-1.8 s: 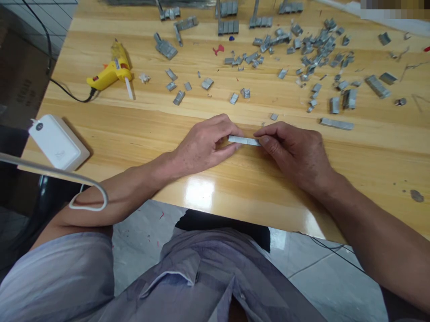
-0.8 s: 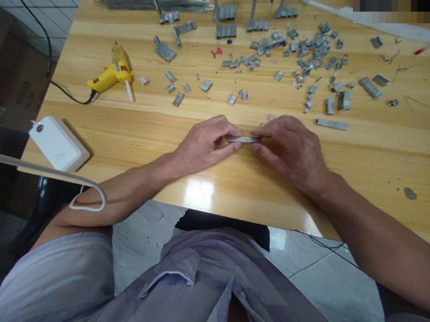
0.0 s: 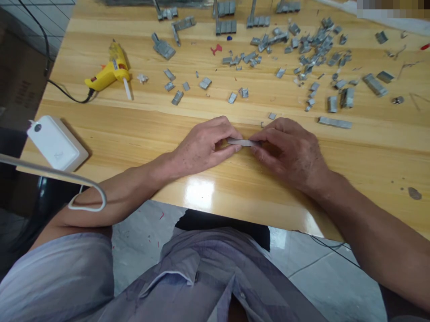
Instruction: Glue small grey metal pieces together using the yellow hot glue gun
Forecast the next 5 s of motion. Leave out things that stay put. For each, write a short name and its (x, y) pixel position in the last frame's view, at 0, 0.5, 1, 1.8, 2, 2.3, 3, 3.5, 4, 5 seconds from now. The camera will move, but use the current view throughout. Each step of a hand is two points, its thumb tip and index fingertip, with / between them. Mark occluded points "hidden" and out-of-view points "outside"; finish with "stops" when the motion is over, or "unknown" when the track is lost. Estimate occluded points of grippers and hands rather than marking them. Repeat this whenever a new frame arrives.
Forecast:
longer grey staple strip piece: (236, 142) (236, 141) (234, 136) (241, 132) (239, 130) (233, 145) (232, 146) (231, 140) stops
shorter grey staple strip piece: (253, 144) (252, 143) (255, 137) (257, 133) (257, 132) (258, 131) (260, 128) (268, 121) (268, 125) (251, 116)
left hand: (243, 148)/(241, 144) (243, 146)/(240, 143) (244, 142)/(239, 136) (242, 133)/(237, 134) (240, 131)/(235, 132) (236, 149)/(235, 146) (236, 146)/(233, 139) (236, 140)/(233, 137) (236, 137)/(236, 139) (238, 136)/(235, 135)
right hand: (252, 146)/(248, 145) (253, 146)/(250, 145) (253, 141)/(251, 140) (257, 137)/(252, 135) (258, 136)/(253, 134) (258, 137)/(255, 134) (263, 131)/(257, 130) (269, 127)/(264, 126) (264, 131)/(266, 126) (246, 124)/(250, 122)

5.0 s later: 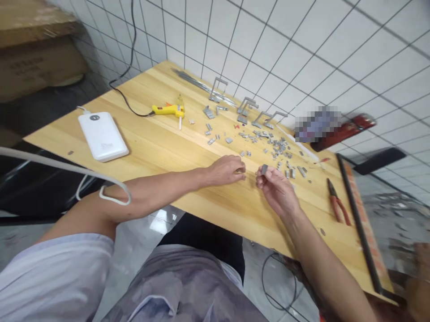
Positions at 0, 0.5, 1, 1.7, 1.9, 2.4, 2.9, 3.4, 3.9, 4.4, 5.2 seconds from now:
yellow hot glue gun: (170, 109) (170, 109) (191, 111) (227, 114) (241, 136) (245, 161) (248, 173) (252, 176) stops
shorter grey staple strip piece: (264, 169) (269, 170) (273, 171) (277, 169) (278, 169) (275, 169) (274, 170) stops
left hand: (243, 176)/(240, 175) (222, 130)/(222, 134) unknown
right hand: (264, 172)/(261, 171) (269, 171)/(267, 171) (277, 172)/(267, 171) (279, 171)/(271, 167) (280, 172)/(272, 168) (277, 171)/(270, 170) (274, 173)/(271, 172) stops

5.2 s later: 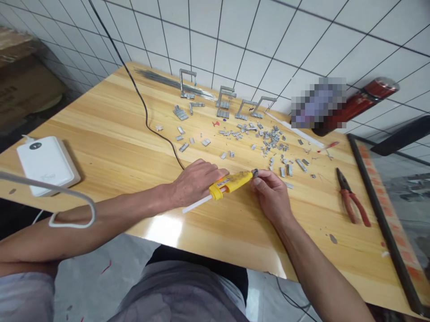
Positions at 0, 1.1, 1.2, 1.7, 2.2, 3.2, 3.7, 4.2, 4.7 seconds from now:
yellow hot glue gun: (230, 184) (230, 182) (230, 182) (229, 184) (226, 180) (213, 164) stops
left hand: (225, 186)/(226, 177) (227, 186)/(228, 175) (227, 186)/(228, 176) (225, 188)/(228, 178) (224, 185)/(228, 175) (221, 173)/(215, 166) (222, 175)/(219, 167) (218, 175)/(211, 174) (219, 176)/(215, 172)

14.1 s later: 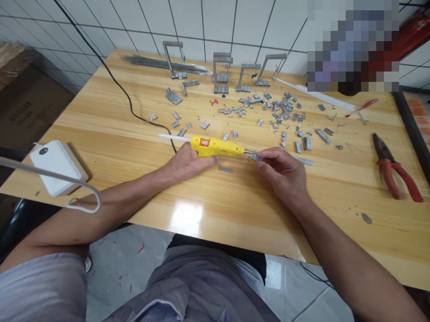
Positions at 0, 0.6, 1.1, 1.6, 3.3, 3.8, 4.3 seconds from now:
yellow hot glue gun: (214, 147) (214, 148) (215, 149) (215, 149) (134, 88) (151, 104) (139, 125)
left hand: (220, 160)/(220, 157) (222, 160)/(222, 154) (221, 160)/(221, 157) (219, 161)/(220, 157) (138, 97)/(136, 91) (148, 117)/(150, 112) (134, 135)/(137, 131)

